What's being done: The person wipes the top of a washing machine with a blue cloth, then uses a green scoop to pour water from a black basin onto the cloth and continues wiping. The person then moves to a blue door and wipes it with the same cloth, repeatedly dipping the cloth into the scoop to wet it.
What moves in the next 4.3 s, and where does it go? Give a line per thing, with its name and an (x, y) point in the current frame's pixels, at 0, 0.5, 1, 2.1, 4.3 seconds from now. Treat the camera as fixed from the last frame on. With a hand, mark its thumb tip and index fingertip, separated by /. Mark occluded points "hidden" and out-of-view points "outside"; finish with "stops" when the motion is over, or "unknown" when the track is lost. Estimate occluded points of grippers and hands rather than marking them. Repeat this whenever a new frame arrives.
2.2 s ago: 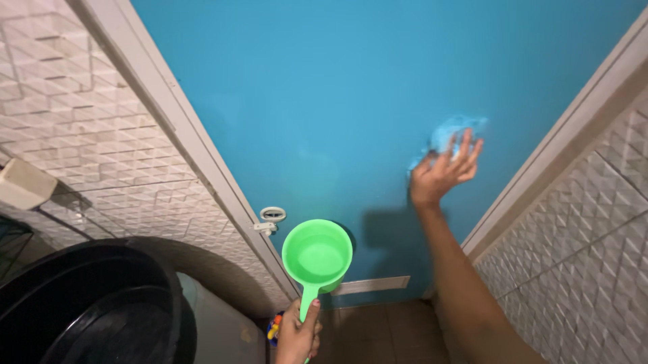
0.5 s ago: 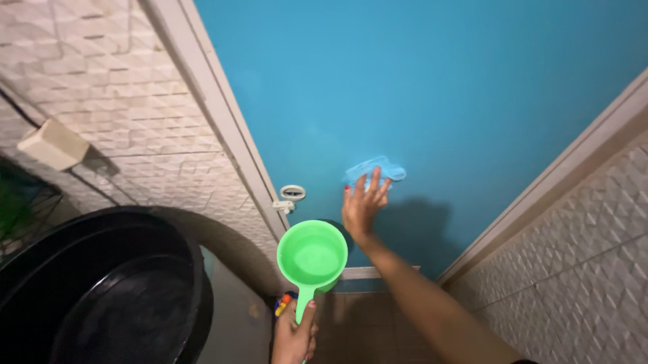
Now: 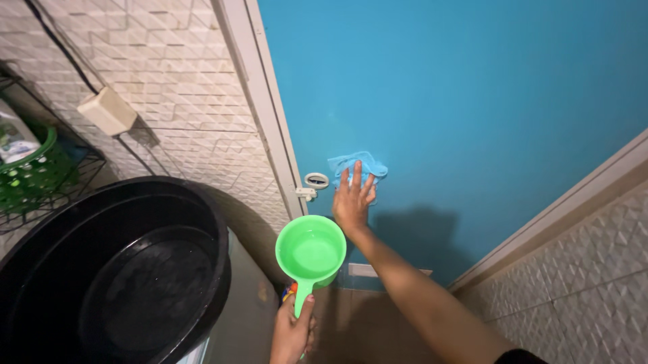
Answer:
green plastic scoop: (311, 254) (296, 258) (301, 256) (332, 251) hidden
blue mesh cloth: (356, 169) (338, 169) (351, 169) (504, 151) outside
left hand: (310, 299)/(313, 293) (298, 302)/(302, 300) (302, 300)/(305, 296) (332, 292)/(331, 298) unknown
right hand: (337, 190)/(346, 169) (326, 188)/(331, 167) (352, 186)/(347, 166) (496, 146)/(524, 140) outside

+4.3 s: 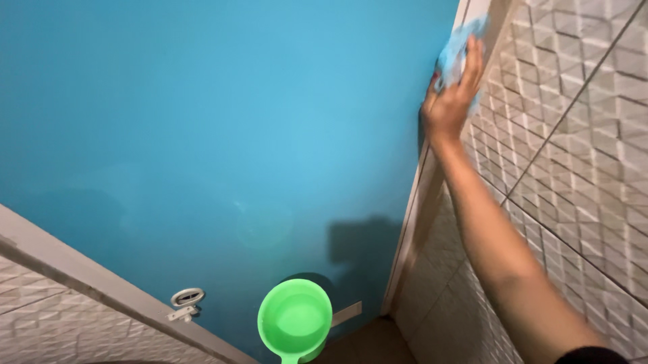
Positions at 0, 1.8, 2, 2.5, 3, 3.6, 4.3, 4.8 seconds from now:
green plastic scoop: hidden hidden (279, 345) (267, 350) outside outside outside outside
blue mesh cloth: (459, 57) (402, 223) (396, 235) (350, 265) outside outside outside outside
right hand: (438, 70)/(457, 43) (398, 230)/(408, 219) (405, 235)/(407, 226) (360, 258)/(348, 249) (271, 349)/(257, 345) outside outside outside

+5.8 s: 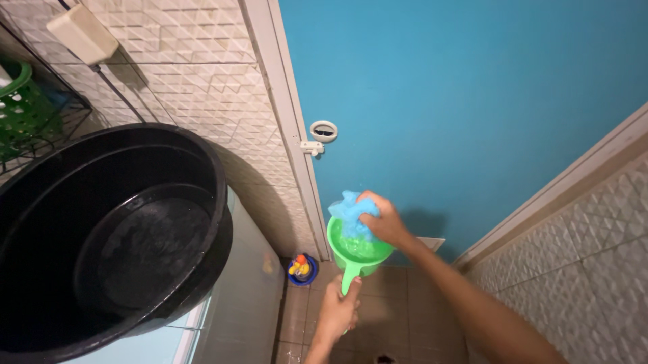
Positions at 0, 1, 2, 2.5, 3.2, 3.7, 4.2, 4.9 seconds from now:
green plastic scoop: (359, 246) (372, 205) (367, 202) (359, 208) (356, 216) (358, 223) stops
blue mesh cloth: (353, 213) (349, 106) (335, 99) (345, 153) (335, 146) (335, 45) (358, 92) (377, 174)
left hand: (358, 278)/(358, 280) (374, 236)/(373, 238) (366, 234)/(368, 236) (358, 241)/(359, 241) (358, 246)/(358, 243) (357, 253)/(357, 255) (359, 256)/(361, 256) (364, 257)/(367, 258)
right hand: (362, 215)/(357, 208) (349, 119)/(343, 112) (335, 108)/(329, 106) (349, 163)/(342, 160) (342, 149)/(329, 147) (342, 54)/(337, 49) (358, 104)/(353, 100) (389, 179)/(379, 177)

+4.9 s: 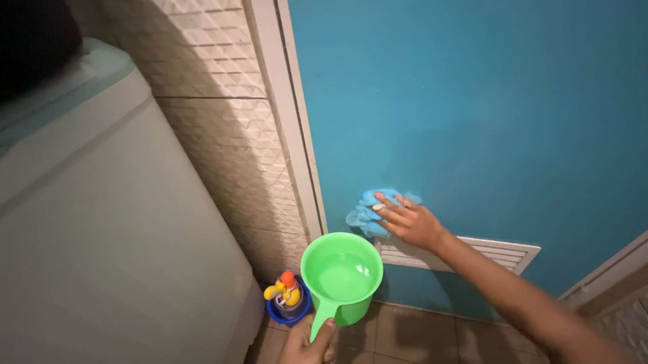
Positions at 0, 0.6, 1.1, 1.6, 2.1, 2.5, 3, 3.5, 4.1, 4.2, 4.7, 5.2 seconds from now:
green plastic scoop: (341, 276) (341, 276) (346, 285) (354, 285) (358, 284) (362, 283) (361, 282) (366, 290) (379, 290) (382, 291) (385, 290) (391, 293)
blue mesh cloth: (376, 211) (382, 224) (404, 171) (417, 176) (431, 181) (442, 185) (436, 237) (445, 232) (493, 175) (503, 164) (564, 91) (498, 242)
left hand: (333, 322)/(339, 326) (331, 323)/(337, 321) (333, 332)/(338, 328) (341, 331)/(341, 337) (347, 329)/(349, 336) (349, 330)/(352, 335) (347, 330)/(350, 335) (350, 338)/(352, 343) (361, 336)/(362, 339) (363, 336)/(365, 336) (365, 335)/(368, 338) (370, 338)/(370, 345)
right hand: (390, 221)/(378, 216) (393, 235)/(384, 231) (410, 181)/(400, 176) unknown

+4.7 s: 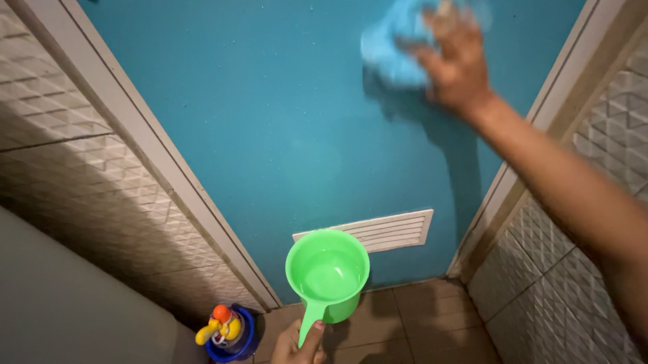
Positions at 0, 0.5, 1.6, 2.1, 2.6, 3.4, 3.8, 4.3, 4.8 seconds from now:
green plastic scoop: (327, 274) (333, 275) (336, 279) (343, 278) (355, 275) (383, 273) (393, 270) (395, 275) (379, 273)
blue mesh cloth: (415, 40) (413, 194) (469, 64) hidden hidden (518, 190) (503, 196) (507, 195) (492, 199)
left hand: (319, 325)/(323, 326) (324, 326)/(327, 331) (328, 331)/(331, 335) (336, 329)/(338, 336) (345, 327)/(347, 334) (369, 324)/(368, 325) (382, 318)/(381, 324) (386, 326)/(389, 322) (373, 323)/(374, 327)
right hand: (425, 62)/(413, 52) (418, 207)/(405, 199) (456, 92)/(464, 62) unknown

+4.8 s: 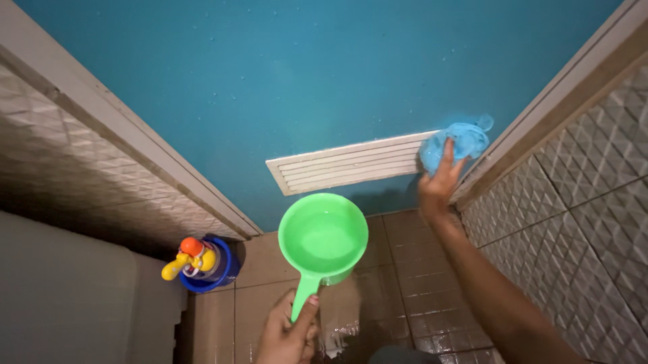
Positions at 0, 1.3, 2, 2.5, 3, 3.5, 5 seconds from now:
green plastic scoop: (323, 241) (316, 261) (309, 265) (296, 258) (288, 260) (281, 264) (273, 273)
blue mesh cloth: (455, 146) (312, 265) (288, 233) (223, 154) (227, 157) (257, 197) (242, 198)
left hand: (315, 300)/(317, 303) (323, 305)/(326, 306) (316, 305)/(318, 311) (310, 300)/(313, 304) (304, 303)/(308, 308) (301, 309)/(304, 307) (295, 318)/(302, 324)
right hand: (432, 173)/(451, 139) (323, 281)/(299, 263) (294, 236)/(285, 224) (239, 161)/(227, 146) (225, 161)/(216, 159) (258, 203)/(244, 197) (246, 198)/(225, 204)

